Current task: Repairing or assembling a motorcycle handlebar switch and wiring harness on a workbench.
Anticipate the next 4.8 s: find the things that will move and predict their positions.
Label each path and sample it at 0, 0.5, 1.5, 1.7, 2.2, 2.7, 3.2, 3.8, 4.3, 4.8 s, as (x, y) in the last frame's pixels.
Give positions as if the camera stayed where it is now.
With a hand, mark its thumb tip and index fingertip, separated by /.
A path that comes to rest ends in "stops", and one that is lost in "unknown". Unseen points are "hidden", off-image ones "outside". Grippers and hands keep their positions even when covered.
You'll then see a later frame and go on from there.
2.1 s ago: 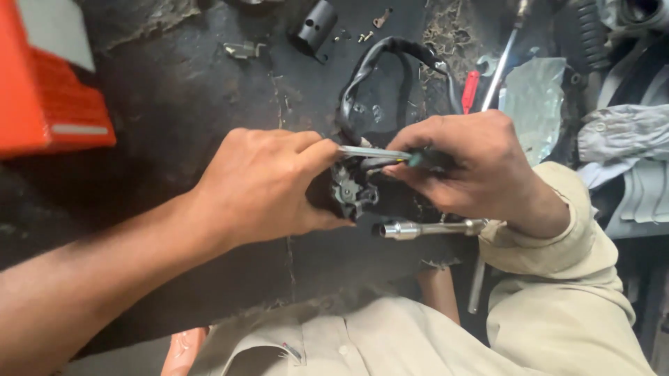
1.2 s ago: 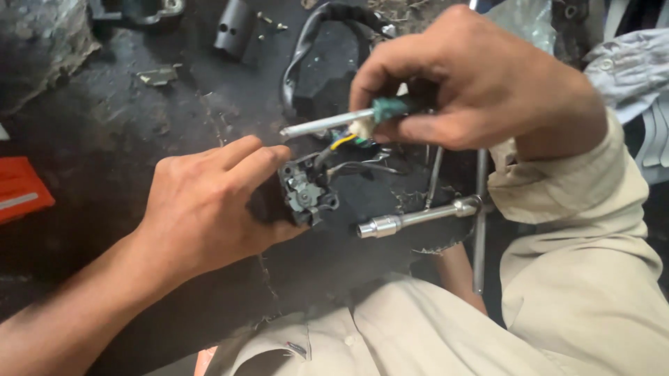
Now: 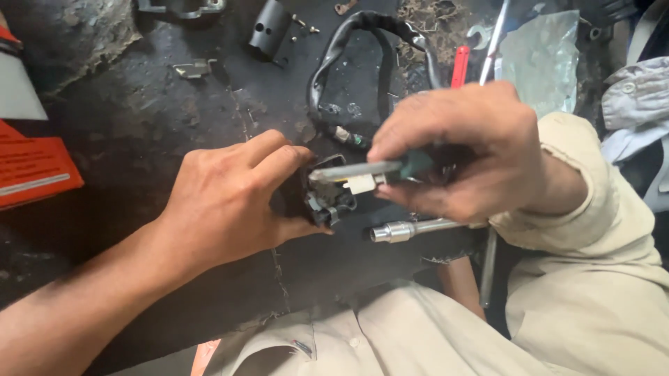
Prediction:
green-handled screwdriver: (414, 165) (389, 230) (359, 276) (368, 281) (432, 208) (442, 157) (392, 150) (423, 148) (446, 66) (399, 157)
black handlebar switch with wiring harness: (328, 194) (327, 190) (334, 184) (333, 186) (329, 192) (324, 190) (316, 196) (311, 205) (320, 202) (324, 188)
left hand: (317, 229)/(303, 159) (323, 230)/(302, 156) (314, 225)/(308, 155) (319, 224)/(307, 159) (316, 229)/(301, 159) (315, 228)/(302, 155) (330, 223)/(316, 159) (310, 202)/(308, 185) (302, 190)/(298, 166) (319, 200)/(312, 159)
right hand: (382, 186)/(380, 157) (386, 218)/(385, 204) (378, 245)/(361, 245) (378, 236)/(362, 245) (384, 203)/(398, 177) (401, 177)/(414, 139) (374, 183)/(382, 132) (384, 178)/(389, 141) (376, 100)/(421, 72) (384, 185)/(357, 155)

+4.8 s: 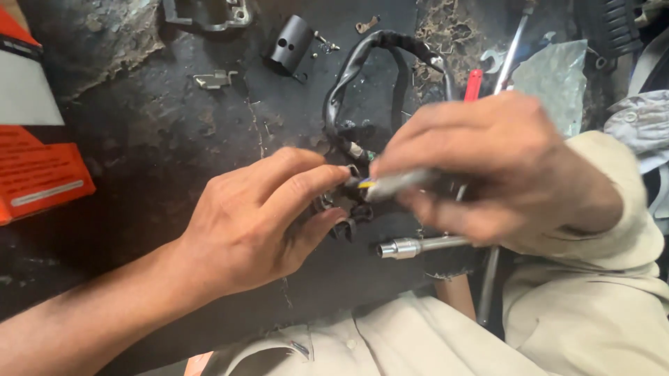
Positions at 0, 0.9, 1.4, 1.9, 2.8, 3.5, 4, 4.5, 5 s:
green-handled screwdriver: (423, 179) (392, 166) (381, 188) (401, 179) (429, 147) (422, 139) (423, 133) (421, 157) (404, 158)
black handlebar switch with wiring harness: (347, 204) (344, 202) (349, 214) (348, 216) (337, 215) (337, 225) (338, 215) (341, 209) (341, 208)
small metal bracket plate: (214, 79) (214, 79) (214, 79) (214, 79) (214, 79) (214, 79) (214, 79) (228, 86) (232, 98)
left hand: (340, 214)/(337, 174) (336, 219)/(330, 172) (338, 221)/(334, 179) (339, 227)/(338, 186) (336, 224)/(336, 180) (284, 152)/(268, 106) (187, 108)/(178, 68) (204, 102)/(211, 87) (213, 108)/(209, 101)
right hand: (406, 204)/(383, 174) (377, 183)/(371, 165) (366, 191)/(366, 174) (371, 205)/(367, 178) (386, 209)/(377, 160) (373, 194)/(367, 144) (382, 168)/(369, 123) (386, 188)/(376, 145) (381, 191)/(376, 159)

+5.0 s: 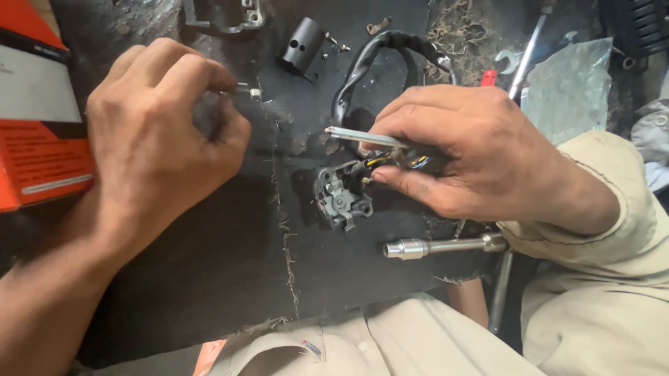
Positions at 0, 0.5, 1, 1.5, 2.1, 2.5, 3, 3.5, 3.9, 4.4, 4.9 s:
green-handled screwdriver: (402, 144) (450, 228) (413, 191) (409, 179) (391, 209) (420, 216) (401, 218) (413, 214) (449, 229) (443, 201) (492, 208)
black handlebar switch with wiring harness: (342, 194) (335, 182) (335, 182) (335, 182) (335, 182) (332, 193) (340, 180) (345, 197) (348, 203) stops
small metal bracket plate: (243, 92) (331, 203) (352, 207) (359, 203) (347, 185) (381, 194) (362, 197) (358, 202) (392, 210) (391, 172) (389, 139)
left hand: (224, 98)/(219, 90) (309, 214)/(310, 190) (327, 222)/(337, 206) (336, 232)/(346, 217) (330, 222)/(341, 207) (330, 235)/(331, 167) (335, 227)/(328, 159) (339, 238)/(334, 176) (340, 243)/(340, 190) (323, 231)/(344, 198) (313, 236)/(349, 203)
right hand: (380, 177)/(375, 145) (393, 230)/(392, 207) (373, 208)/(367, 195) (378, 194)/(371, 177) (367, 216)/(361, 198) (398, 228)/(395, 201) (394, 220)/(380, 191) (399, 218)/(378, 196) (416, 233)/(404, 210) (429, 209)/(424, 189) (473, 213)/(463, 169)

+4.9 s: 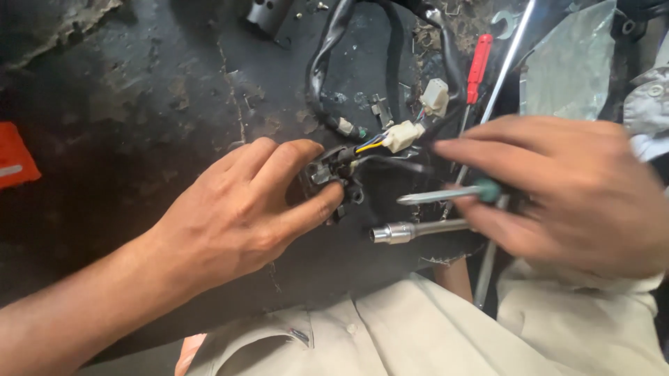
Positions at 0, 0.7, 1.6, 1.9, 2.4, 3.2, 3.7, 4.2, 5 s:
green-handled screwdriver: (486, 190) (415, 208) (402, 208) (392, 189) (408, 200) (402, 202) (402, 197) (397, 213) (387, 214)
black handlebar switch with wiring harness: (333, 180) (327, 181) (332, 174) (331, 175) (327, 181) (325, 177) (319, 181) stops
left hand: (294, 220)/(332, 184) (289, 216)/(332, 190) (297, 222)/(331, 182) (297, 219)/(330, 180) (308, 228)/(329, 190) (309, 229)/(329, 189) (310, 233)/(325, 194) stops
right hand: (466, 194)/(458, 147) (456, 240)/(435, 206) (426, 233)/(395, 196) (442, 224)/(418, 175) (443, 244)/(397, 210) (454, 258)/(421, 199) (462, 256)/(389, 210) (439, 273)/(390, 255) (417, 285)/(393, 238)

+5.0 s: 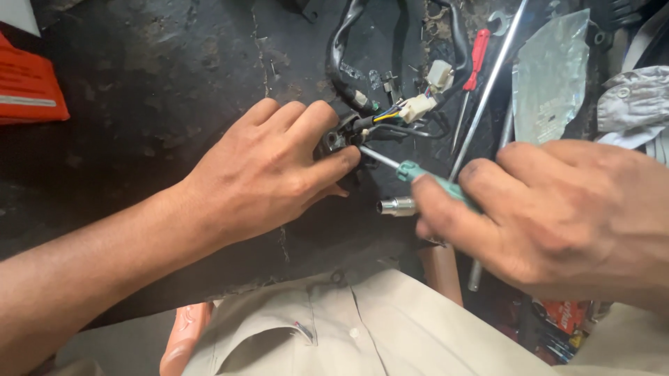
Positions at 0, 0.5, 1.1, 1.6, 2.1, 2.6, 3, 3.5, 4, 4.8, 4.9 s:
green-handled screwdriver: (411, 172) (432, 163) (427, 162) (419, 163) (599, 72) (496, 105) stops
black handlebar switch with wiring harness: (343, 141) (343, 142) (343, 142) (343, 144) (350, 145) (356, 145) (358, 145) (361, 140) (360, 134) (357, 135) (356, 127)
left hand: (334, 198)/(350, 156) (332, 194)/(350, 155) (331, 195)/(350, 156) (334, 197)/(352, 155) (333, 195)/(350, 156) (342, 194)/(358, 156) (321, 187)/(347, 154) (325, 174)/(355, 148) (328, 174)/(354, 161) (330, 176)/(335, 161) (326, 177)/(332, 164)
right hand: (443, 234)/(423, 187) (464, 194)/(458, 169) (482, 209)/(454, 165) (480, 211)/(424, 174) (526, 118)/(543, 104) (389, 162)/(388, 152) (373, 161)/(378, 151) (373, 156)/(390, 152) (406, 151)/(406, 142) (411, 152)/(407, 131) (396, 157)/(395, 136)

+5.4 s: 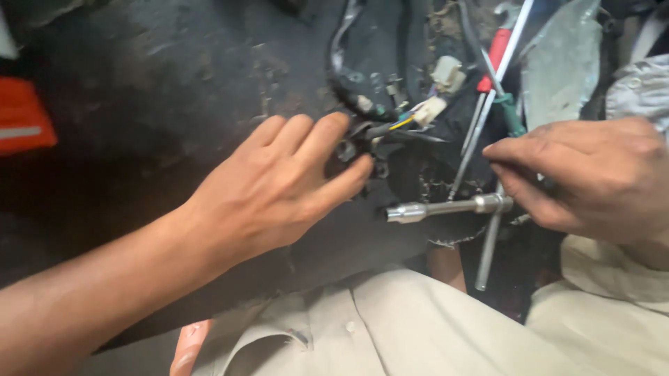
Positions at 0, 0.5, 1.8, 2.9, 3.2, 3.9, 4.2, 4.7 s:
green-handled screwdriver: (506, 102) (506, 102) (506, 102) (524, 106) (533, 93) (442, 154) (442, 151) (439, 161)
black handlebar switch with wiring harness: (358, 151) (371, 154) (440, 132) (333, 122) (343, 134) (350, 145) (349, 135) (353, 135)
left hand: (319, 189)/(363, 158) (331, 190)/(379, 157) (398, 175)/(416, 146) (316, 165)/(348, 128) (320, 173)/(342, 122) (322, 180)/(337, 112) (319, 181)/(358, 147) (320, 185)/(356, 147)
right hand: (503, 167)/(495, 151) (466, 167)/(469, 152) (402, 141)/(383, 153) (532, 126)/(539, 118) (544, 108)/(558, 86) (465, 175)/(466, 145) (466, 179)/(465, 142) (483, 213)/(462, 169)

